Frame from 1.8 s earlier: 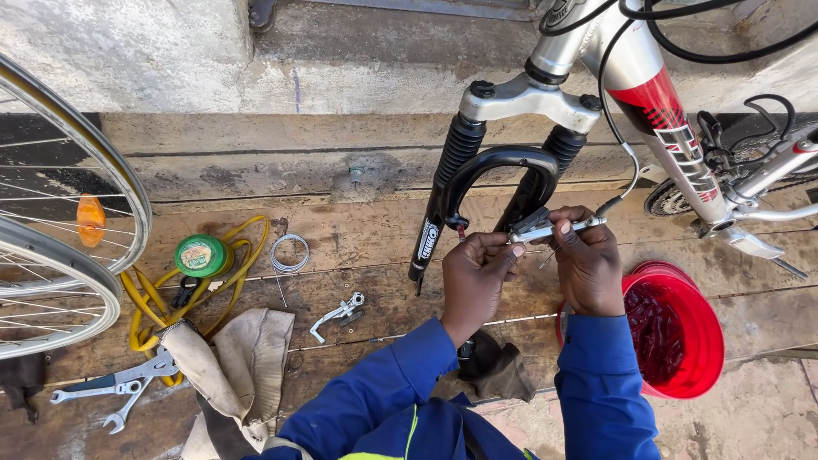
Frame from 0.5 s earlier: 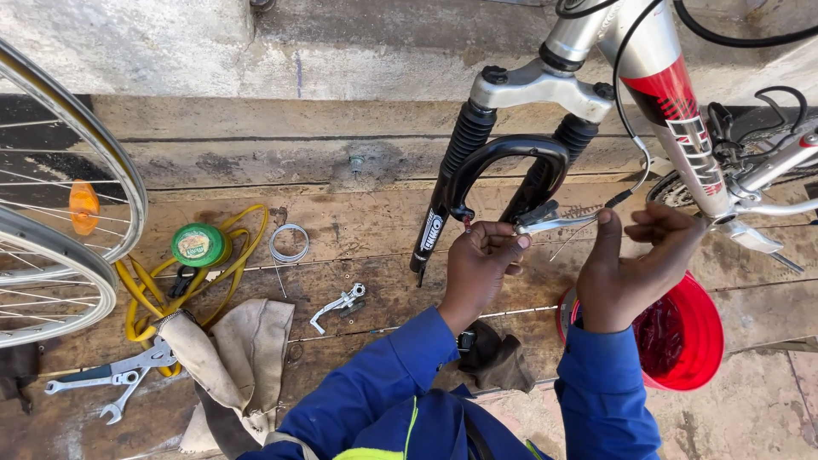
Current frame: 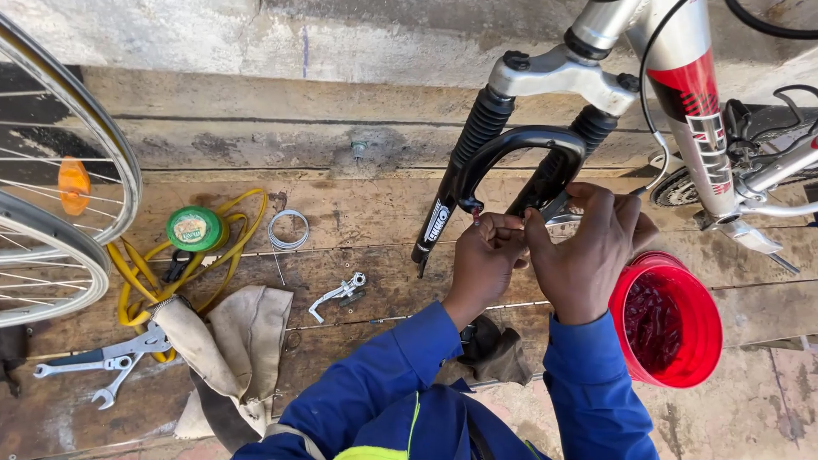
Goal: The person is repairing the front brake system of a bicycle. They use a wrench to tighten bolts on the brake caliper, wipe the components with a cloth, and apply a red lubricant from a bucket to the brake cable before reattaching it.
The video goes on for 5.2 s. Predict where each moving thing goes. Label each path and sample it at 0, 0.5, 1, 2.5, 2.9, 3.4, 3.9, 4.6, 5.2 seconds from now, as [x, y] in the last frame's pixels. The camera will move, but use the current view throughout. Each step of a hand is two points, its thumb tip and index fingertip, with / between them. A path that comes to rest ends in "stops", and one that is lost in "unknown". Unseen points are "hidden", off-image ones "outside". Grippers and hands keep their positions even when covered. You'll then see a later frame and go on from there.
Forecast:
silver brake arm with cable attached: [560, 218] [545, 223] [542, 224] [554, 218] [549, 214] [548, 214] [568, 214] [567, 207] [555, 206]
left hand: [526, 236]/[522, 229] [533, 236]/[540, 240] [516, 224]/[542, 234] [522, 229]/[546, 235] [514, 227]/[519, 207] [532, 233]/[519, 212] [532, 236]/[518, 220] [528, 232]/[527, 206] [516, 231]/[519, 205]
right hand: [531, 217]/[573, 202] [552, 211]/[573, 194] [537, 234]/[546, 214] [558, 223]/[549, 188] [555, 218]/[552, 188] [551, 215]/[555, 180] [568, 225]/[615, 216] [559, 198]/[583, 206] [570, 207]/[577, 201]

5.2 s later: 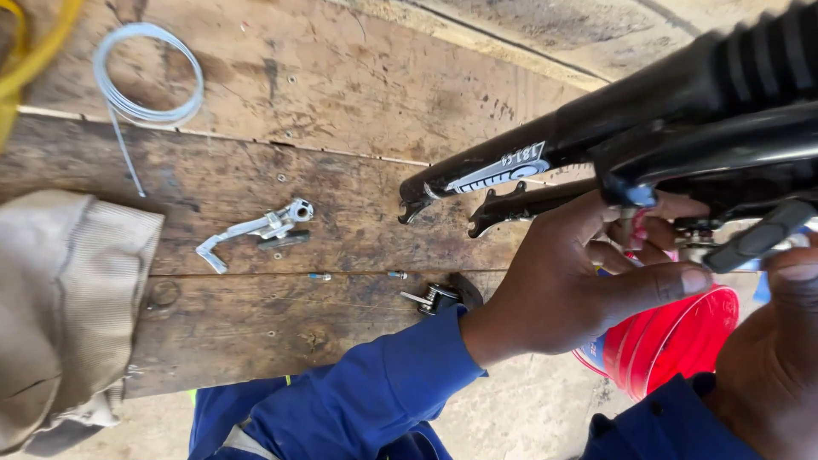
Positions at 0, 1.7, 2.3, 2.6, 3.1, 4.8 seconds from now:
silver brake arm with cable attached: [773, 243] [747, 260] [790, 246] [810, 250] outside outside
left hand: [690, 283]/[693, 208] [698, 241]/[714, 293] [701, 276]/[720, 205] [730, 274]/[743, 226] [747, 296]/[749, 236] [744, 296]/[729, 237]
right hand: [796, 251]/[772, 220] [762, 283]/[745, 306] [787, 260]/[766, 201] outside outside outside

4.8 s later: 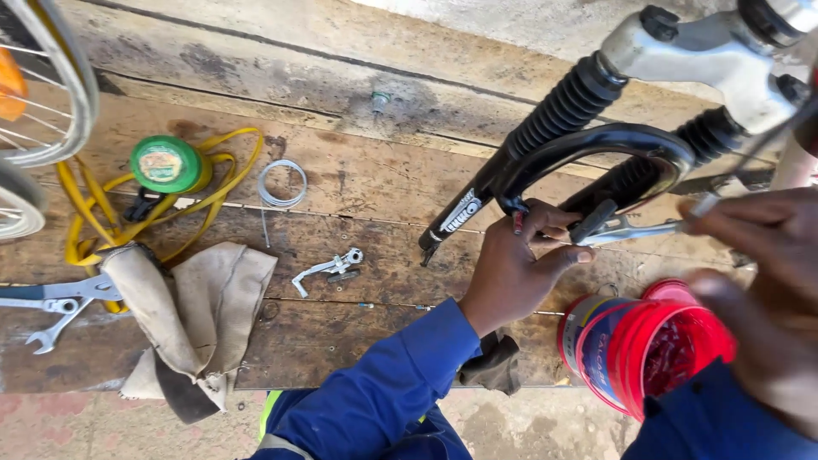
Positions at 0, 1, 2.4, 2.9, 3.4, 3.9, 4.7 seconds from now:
silver brake arm with hooked end: [326, 267] [326, 267] [326, 267] [326, 267] [326, 267] [343, 264] [469, 325]
small dark cloth: [492, 363] [492, 363] [479, 356] [495, 304] [453, 319] [451, 332] [451, 332]
black folding multi-tool: [460, 332] [460, 332] [460, 332] [468, 329] [476, 326] [472, 331] [477, 336]
left hand: [587, 255]/[576, 227] [587, 254]/[580, 228] [502, 287]/[479, 321] [504, 292]/[505, 276] [454, 277]/[466, 303] [349, 286]/[343, 252] [478, 346]/[495, 316]
right hand: [694, 275]/[688, 219] [674, 233]/[637, 146] [488, 347]/[502, 341] [509, 363]/[510, 297] [499, 335]/[509, 308] [450, 332]/[478, 300] [493, 339]/[486, 327]

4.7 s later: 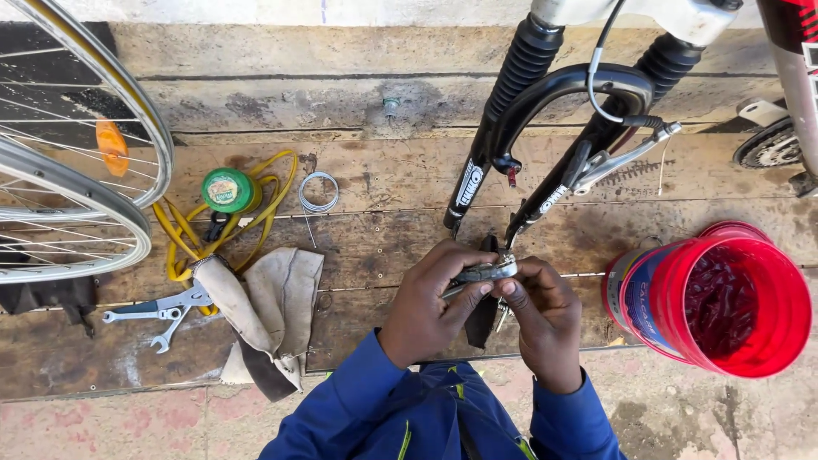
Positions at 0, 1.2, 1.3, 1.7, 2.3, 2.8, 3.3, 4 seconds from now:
silver brake arm with hooked end: [483, 272] [486, 186] [487, 184] [491, 179] [455, 184] [451, 190] [449, 195] [459, 198]
left hand: [484, 279]/[494, 251] [495, 194]/[493, 158] [495, 191]/[494, 155] [499, 187]/[499, 146] [464, 192]/[461, 160] [461, 196]/[458, 166] [459, 202]/[454, 173] [469, 212]/[459, 183]
right hand: [507, 281]/[500, 272] [504, 208]/[516, 192] [503, 206]/[515, 189] [505, 203]/[510, 189] [507, 207]/[508, 165] [508, 229]/[525, 186] [508, 238]/[522, 208] [513, 261]/[522, 193]

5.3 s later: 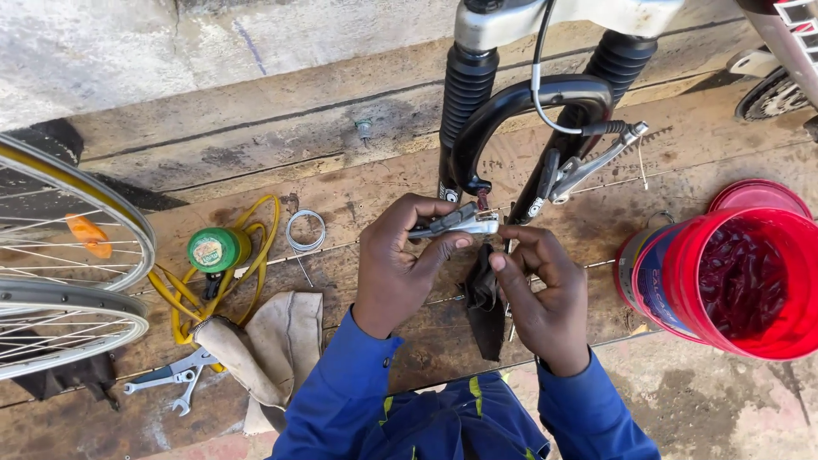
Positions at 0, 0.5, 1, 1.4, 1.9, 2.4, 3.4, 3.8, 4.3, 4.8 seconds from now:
silver brake arm with hooked end: [458, 225] [452, 218] [464, 206] [468, 202] [470, 200] [483, 193] [494, 178] [494, 175] [483, 174] [481, 172]
left hand: [469, 232]/[449, 207] [460, 220]/[448, 190] [469, 208]/[465, 175] [472, 208]/[472, 173] [476, 207]/[468, 177] [463, 193]/[474, 165] [509, 177]/[471, 113] [509, 179]/[471, 113] [495, 180]/[473, 99] [498, 179]/[467, 104]
right hand: [501, 258]/[499, 232] [487, 232]/[485, 221] [495, 224]/[477, 223] [486, 219]/[473, 220] [486, 213]/[471, 226] [485, 216]/[479, 231] [479, 216]/[459, 234] [478, 217]/[463, 235] [484, 214]/[467, 231] [482, 215]/[472, 231]

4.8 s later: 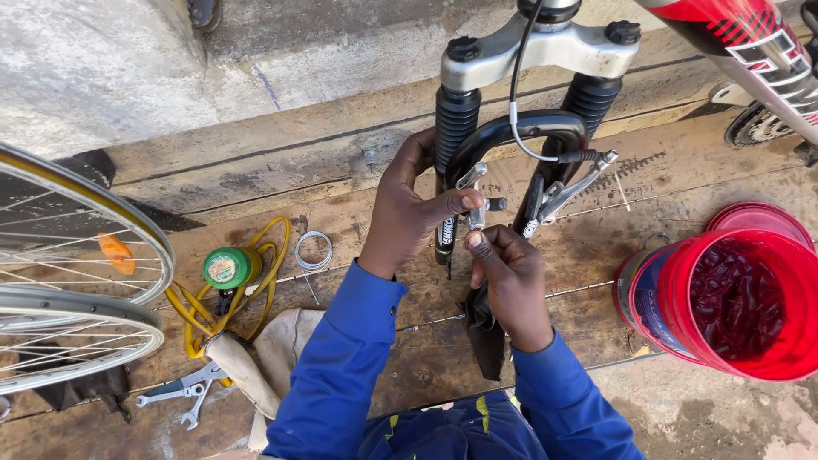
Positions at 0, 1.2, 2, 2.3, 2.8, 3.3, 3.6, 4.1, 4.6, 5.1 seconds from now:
small dark cloth: [483, 332] [483, 332] [483, 332] [483, 332] [483, 332] [483, 331] [434, 293] [433, 331] [422, 303] [472, 305]
left hand: [485, 200]/[457, 134] [472, 177]/[443, 163] [483, 177]/[434, 139] [477, 178]/[432, 143] [447, 197]/[415, 170] [464, 310]/[462, 306] [455, 300]/[466, 269] [408, 268]/[424, 304] [399, 268]/[418, 275] [440, 285]/[459, 269]
right hand: [476, 234]/[467, 249] [583, 209]/[598, 161] [578, 213]/[594, 166] [584, 215]/[604, 166] [575, 250]/[642, 193] [496, 317]/[492, 307] [461, 358]/[439, 292] [502, 361]/[443, 299] [444, 374]/[459, 374] [510, 320]/[516, 306]

